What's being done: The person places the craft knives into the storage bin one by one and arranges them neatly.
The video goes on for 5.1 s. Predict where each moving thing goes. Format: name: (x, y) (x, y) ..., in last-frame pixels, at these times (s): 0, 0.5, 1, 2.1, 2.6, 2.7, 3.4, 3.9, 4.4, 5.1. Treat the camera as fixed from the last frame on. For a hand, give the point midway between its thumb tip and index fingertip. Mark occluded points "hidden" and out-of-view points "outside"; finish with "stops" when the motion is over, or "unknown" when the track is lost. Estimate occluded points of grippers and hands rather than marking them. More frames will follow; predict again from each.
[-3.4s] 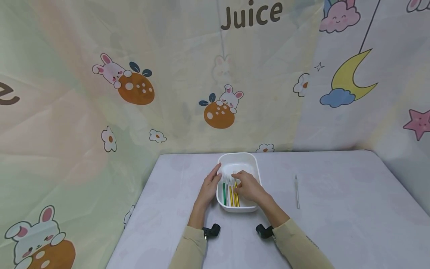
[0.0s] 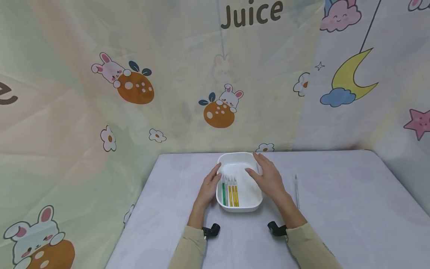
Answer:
right hand: (253, 161) (259, 160) (264, 159) unknown

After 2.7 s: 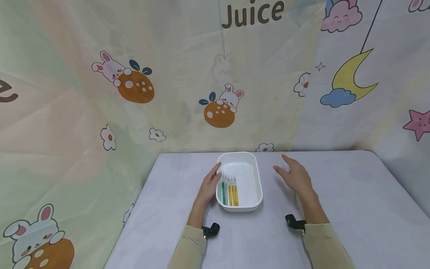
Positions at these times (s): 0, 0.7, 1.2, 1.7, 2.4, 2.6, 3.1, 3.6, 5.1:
silver craft knife: (297, 192) (297, 192) (297, 192) (297, 192) (297, 192) (297, 192) (296, 192) (297, 192) (290, 184)

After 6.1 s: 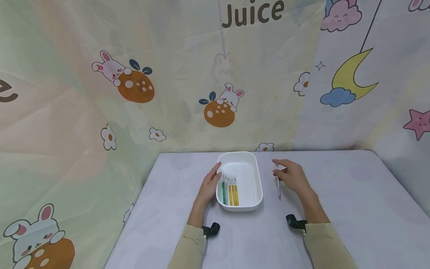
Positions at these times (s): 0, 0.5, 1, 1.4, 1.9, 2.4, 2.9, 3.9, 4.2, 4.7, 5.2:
silver craft knife: (278, 182) (272, 180) (263, 179) (262, 177) (255, 174) (249, 178) (248, 178) (242, 179) (240, 181) (239, 186) (239, 190)
right hand: (276, 167) (271, 165) (262, 166) (260, 164) (255, 164) (248, 167) (246, 168) (241, 169) (239, 171) (237, 177) (237, 182)

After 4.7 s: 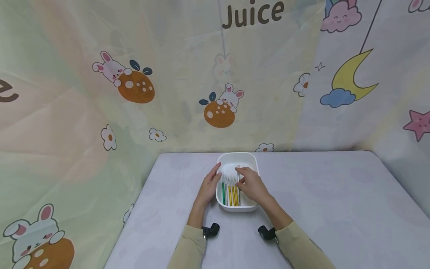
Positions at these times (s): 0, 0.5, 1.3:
right hand: (237, 178) (236, 183) (235, 187)

